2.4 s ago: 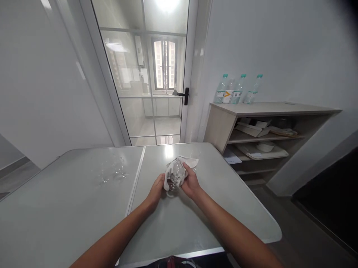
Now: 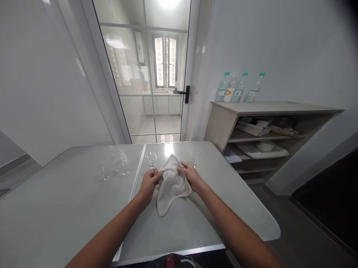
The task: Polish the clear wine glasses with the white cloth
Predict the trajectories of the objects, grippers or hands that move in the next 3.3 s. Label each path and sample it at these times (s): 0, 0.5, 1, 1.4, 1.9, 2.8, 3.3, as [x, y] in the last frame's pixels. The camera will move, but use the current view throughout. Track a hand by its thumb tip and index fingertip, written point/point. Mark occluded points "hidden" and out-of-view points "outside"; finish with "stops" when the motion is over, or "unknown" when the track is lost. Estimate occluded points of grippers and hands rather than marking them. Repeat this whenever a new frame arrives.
white cloth: [172, 184] [167, 189] [172, 183] [176, 180] [166, 187] [174, 187] [172, 192]
clear wine glass: [152, 163] [146, 163] [148, 162] [164, 169] [169, 170] [177, 172] [175, 174]
left hand: [164, 172]/[155, 179] [157, 169]/[149, 177] [152, 165]/[157, 172] [166, 174]/[166, 187] [173, 184]/[173, 182] [174, 193]/[171, 196] [175, 189]/[176, 186]
right hand: [177, 170]/[175, 165] [175, 174]/[173, 167] [180, 172]/[179, 174] [179, 165]/[175, 172] [169, 174]/[168, 175] [174, 172]/[177, 164] [168, 178]/[173, 168]

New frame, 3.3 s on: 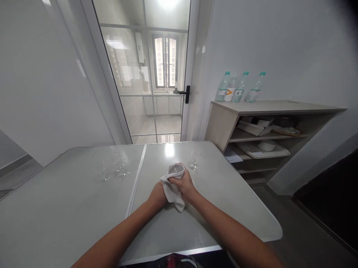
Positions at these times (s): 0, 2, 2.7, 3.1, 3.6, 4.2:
left hand: [176, 189]/[176, 187] [178, 189]/[179, 183] [178, 197]/[176, 201] unknown
right hand: [168, 179]/[173, 168] [169, 181]/[173, 169] [179, 173]/[179, 166] [173, 179]/[173, 170] [168, 183]/[170, 175] [167, 180]/[169, 179]

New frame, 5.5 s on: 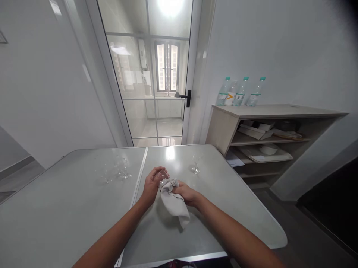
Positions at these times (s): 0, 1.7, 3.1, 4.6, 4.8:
white cloth: [175, 203] [179, 211] [177, 212] [176, 213] [174, 210]
clear wine glass: [163, 180] [167, 188] [164, 189] [164, 190] [161, 187]
left hand: [161, 173]/[163, 170] [165, 177]/[167, 176] [166, 179]/[166, 182] [165, 178]/[168, 183] [163, 177]/[166, 182]
right hand: [167, 191]/[167, 191] [166, 200]/[164, 197] [164, 203]/[164, 200] [164, 203]/[162, 199] [165, 200]/[163, 195]

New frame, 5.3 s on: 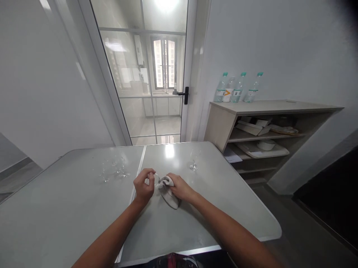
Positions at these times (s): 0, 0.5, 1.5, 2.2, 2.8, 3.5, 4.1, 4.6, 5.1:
white cloth: [169, 194] [172, 192] [176, 199] [166, 201] [190, 216] [197, 203] [197, 197] [188, 199] [172, 184]
clear wine glass: [153, 181] [157, 185] [161, 190] [157, 179] [165, 179] [195, 166] stops
left hand: [151, 173]/[155, 174] [158, 181]/[162, 180] [164, 188]/[168, 187] [161, 174]/[160, 171] [170, 179]/[165, 170] [166, 175]/[166, 174] [165, 175]/[166, 174] [151, 168]/[152, 162] [132, 167]/[129, 157]
right hand: [168, 187]/[164, 185] [168, 181]/[171, 183] [170, 188]/[173, 189] [169, 202]/[160, 192] [173, 198]/[169, 185] [192, 188]/[190, 178] [191, 185]/[191, 175] [181, 182]/[180, 181] [174, 168]/[172, 171]

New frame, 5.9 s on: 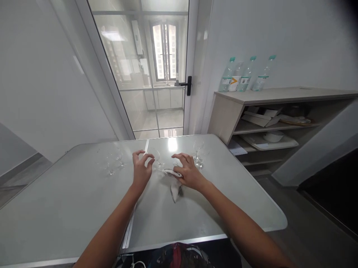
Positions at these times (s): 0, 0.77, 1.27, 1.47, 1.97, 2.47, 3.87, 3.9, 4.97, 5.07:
white cloth: [175, 184] [181, 167] [172, 163] [171, 161] [175, 167] [173, 169] [178, 168] stops
clear wine glass: [153, 162] [168, 166] [167, 167] [166, 164] [169, 169] [169, 169] [176, 170] stops
left hand: [152, 158]/[153, 158] [169, 168]/[169, 160] [172, 170]/[170, 162] [170, 168]/[167, 159] [170, 174]/[170, 164] [171, 173]/[172, 164] [176, 174]/[177, 174] [175, 173]/[177, 177] [177, 176]/[179, 183] [177, 175]/[179, 181]
right hand: [173, 173]/[175, 174] [185, 161]/[184, 160] [178, 168]/[174, 160] [177, 169]/[175, 160] [174, 180]/[177, 177] [173, 172]/[171, 157] [179, 161]/[174, 157] [179, 161]/[174, 157] [182, 160]/[179, 159] [182, 160]/[179, 159]

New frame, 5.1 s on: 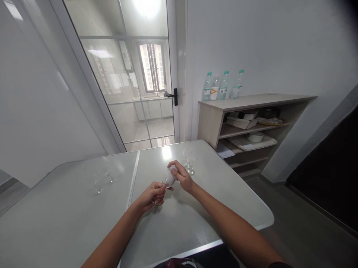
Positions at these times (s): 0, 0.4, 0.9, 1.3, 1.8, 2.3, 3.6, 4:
left hand: [168, 185]/[172, 191] [167, 184]/[167, 182] [164, 184]/[164, 181] [161, 185]/[163, 189] [164, 187]/[164, 181] [163, 186]/[164, 180] [165, 183]/[163, 193] [162, 183]/[163, 178]

